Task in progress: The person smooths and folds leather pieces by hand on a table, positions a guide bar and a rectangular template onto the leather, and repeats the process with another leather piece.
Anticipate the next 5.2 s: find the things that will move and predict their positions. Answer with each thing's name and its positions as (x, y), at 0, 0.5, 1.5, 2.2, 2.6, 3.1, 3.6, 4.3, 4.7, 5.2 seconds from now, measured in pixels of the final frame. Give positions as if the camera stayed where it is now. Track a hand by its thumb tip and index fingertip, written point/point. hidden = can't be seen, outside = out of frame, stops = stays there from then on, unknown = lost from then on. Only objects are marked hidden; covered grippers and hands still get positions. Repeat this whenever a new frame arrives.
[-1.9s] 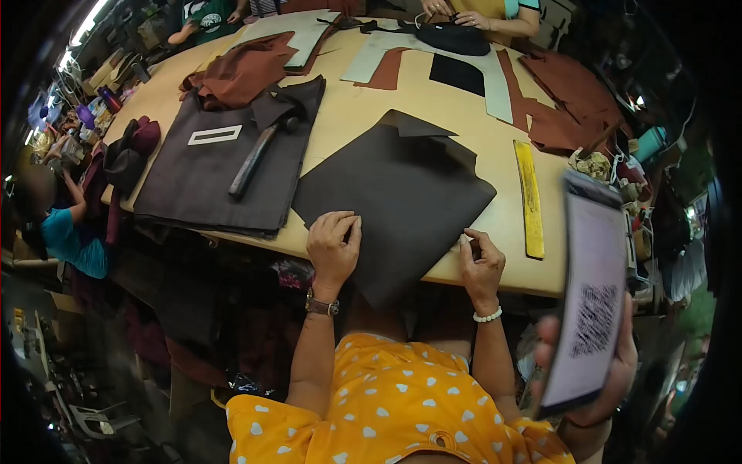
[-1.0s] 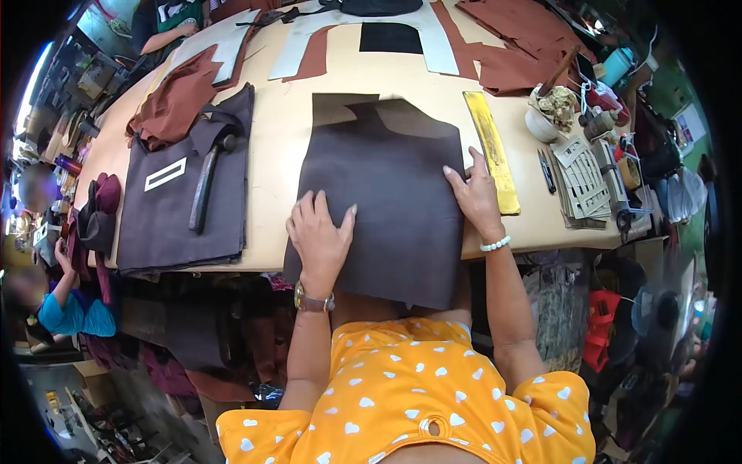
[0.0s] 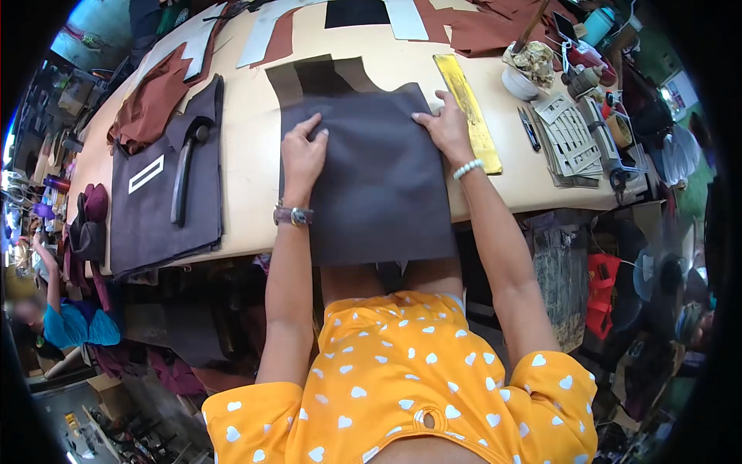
dark brown U-cut leather piece: (366, 172) (363, 161) (351, 166) (354, 171) (366, 161) (374, 150) (366, 138) (356, 145) stops
left hand: (324, 131)/(316, 114) (314, 135)/(304, 116) (306, 282)/(309, 286) (246, 191)/(245, 188) (333, 131)/(314, 133) (320, 100)/(309, 103) (324, 134)/(322, 121) (313, 152)/(307, 128) (310, 163)/(310, 138) (309, 162)/(305, 134)
right hand: (415, 116)/(439, 98) (420, 112)/(439, 94) (421, 117)/(438, 97) (417, 118)/(436, 97) (421, 112)/(440, 98) (425, 91)/(438, 74) (421, 85)/(436, 68) (427, 136)/(443, 119) (425, 136)/(421, 116) (360, 86)/(349, 67)

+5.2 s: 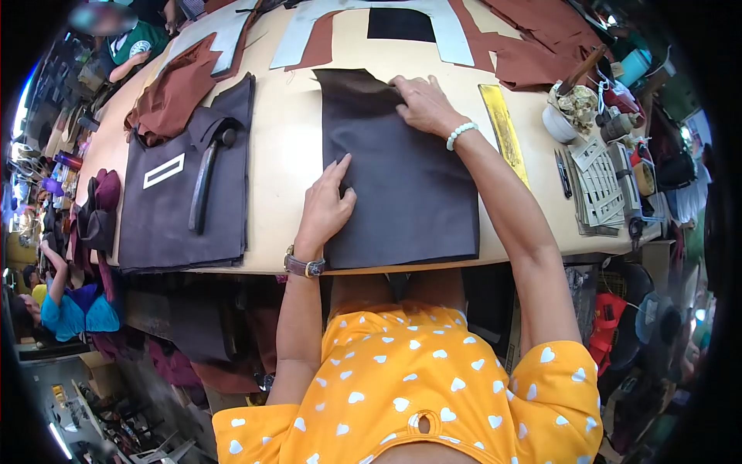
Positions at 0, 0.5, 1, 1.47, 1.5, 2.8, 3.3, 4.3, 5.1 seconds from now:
dark brown U-cut leather piece: (397, 176) (393, 168) (391, 176) (387, 175) (387, 175) (390, 174) (389, 175) (402, 197) (407, 235)
black thread snips: (562, 174) (562, 174) (562, 174) (562, 174) (562, 174) (562, 174) (562, 174) (561, 160) (466, 167)
left hand: (347, 189)/(344, 156) (352, 191)/(345, 160) (343, 201)/(342, 170) (340, 208)/(341, 173) (340, 208)/(341, 173) (479, 238)/(459, 187) unknown
right hand: (404, 110)/(394, 87) (457, 179)/(463, 162) (455, 181)/(455, 161) (452, 181)/(453, 159) (452, 182)/(453, 159) (481, 219)/(473, 190) (457, 114)/(455, 88) (556, 167)/(557, 165) (472, 167)/(457, 160)

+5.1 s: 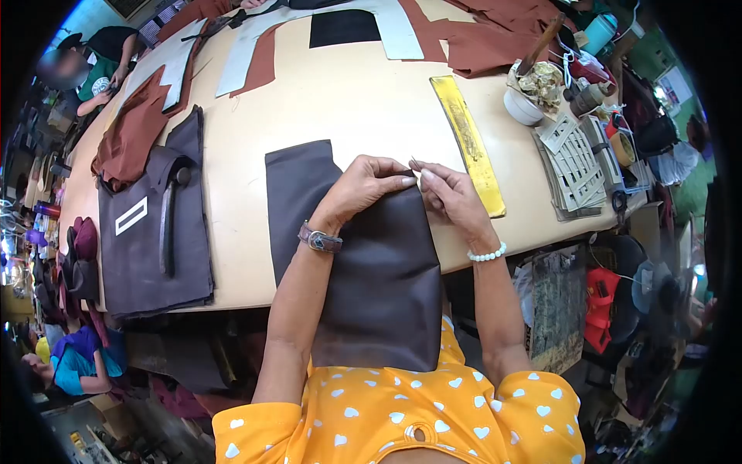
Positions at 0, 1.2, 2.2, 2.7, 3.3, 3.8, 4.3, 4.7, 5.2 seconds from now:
dark brown U-cut leather piece: (365, 255) (368, 258) (367, 258) (366, 258) (366, 259) (365, 260) (366, 263) (366, 256) (352, 265)
yellow flat guide bar: (468, 144) (468, 144) (468, 144) (468, 144) (468, 144) (468, 144) (472, 139) (506, 149) (506, 149)
black thread snips: (419, 174) (421, 191) (422, 190) (422, 189) (423, 190) (444, 183) (528, 175) stops
left hand: (410, 178)/(412, 179) (411, 189)/(416, 191) (410, 187)/(415, 190) (411, 188)/(416, 190) (411, 188)/(415, 190) (411, 189)/(416, 189) (401, 182)/(412, 177) (405, 186)/(414, 178) (418, 178)/(426, 172)
right hand: (426, 173)/(411, 166) (426, 193)/(426, 163) (426, 191)/(427, 161) (426, 192)/(429, 160) (426, 191)/(428, 162) (443, 182)/(445, 155) (474, 170)/(482, 155) (472, 428)/(413, 408) (399, 285)/(382, 279)

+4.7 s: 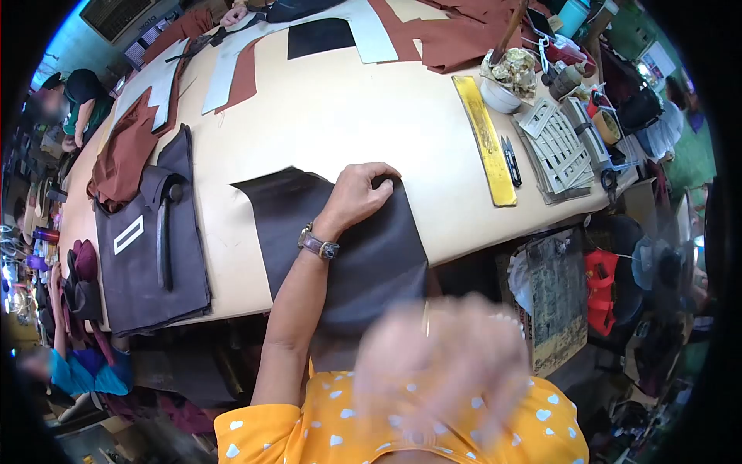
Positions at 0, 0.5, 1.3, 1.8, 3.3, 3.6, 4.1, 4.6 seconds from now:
dark brown U-cut leather piece: (354, 255) (342, 265) (329, 246) (312, 240) hidden (360, 229) (350, 244) (365, 237)
yellow flat guide bar: (486, 139) (486, 139) (486, 139) (486, 139) (485, 138) (489, 124) (345, 231) (370, 238)
left hand: (386, 184)/(394, 175) (397, 175)/(405, 168) (277, 262)/(258, 242) (256, 251)/(226, 228) unknown
right hand: (450, 408)/(385, 387) (378, 275)/(362, 271) (305, 234)/(309, 232) (355, 198)/(355, 190) (497, 191)/(516, 194) (522, 166)/(531, 160) (426, 187)/(428, 163) (470, 188)/(476, 170)

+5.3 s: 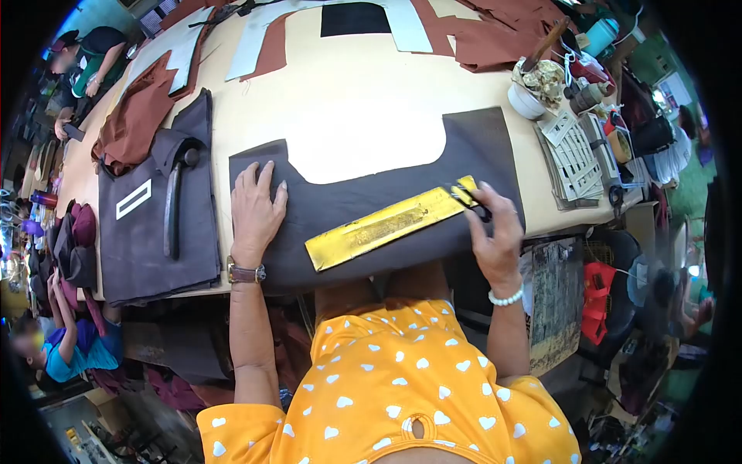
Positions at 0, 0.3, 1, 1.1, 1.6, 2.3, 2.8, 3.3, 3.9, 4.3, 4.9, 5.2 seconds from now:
yellow flat guide bar: (392, 222) (392, 222) (379, 201) (378, 197) (373, 196) (372, 197) (372, 197) (370, 198) (373, 193) stops
black thread snips: (471, 202) (480, 135) (484, 138) (484, 138) (484, 138) (485, 134) (264, 156) stops
left hand: (281, 184)/(268, 162) (280, 182)/(265, 157) (306, 237)/(285, 215) (300, 236)/(286, 215) (256, 177)/(257, 158) (257, 170)/(243, 146) (257, 175)/(229, 150) (300, 236)/(276, 209) (295, 231)/(279, 206) stops
right hand: (474, 208)/(485, 183) (482, 151)/(495, 128) (478, 196)/(481, 177) (477, 194)/(479, 176) (473, 193)/(477, 173) (490, 146)/(498, 136) (276, 173)/(274, 146) (465, 195)/(474, 176) (475, 191)/(475, 174) stops

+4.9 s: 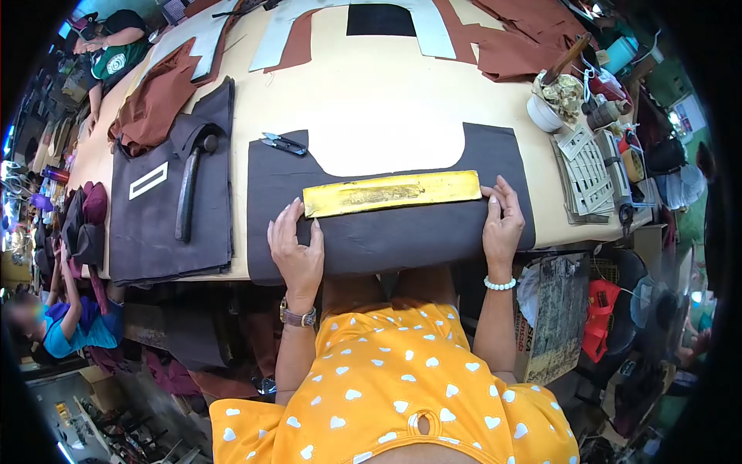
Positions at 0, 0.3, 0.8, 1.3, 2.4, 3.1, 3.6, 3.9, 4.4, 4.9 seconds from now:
left hand: (313, 224)/(298, 200) (311, 223)/(298, 199) (311, 224)/(297, 199) (311, 224)/(296, 200) (312, 223)/(299, 200) (324, 219)/(328, 198) (328, 217)/(330, 199) (331, 215)/(332, 197) stops
right hand: (495, 195)/(499, 179) (492, 196)/(497, 181) (490, 197)/(498, 180) (488, 196)/(497, 179) (487, 196)/(497, 180) (541, 179)/(541, 179) (583, 192)/(592, 203) (586, 191)/(590, 205) (582, 189)/(590, 206) (589, 193)/(598, 196)

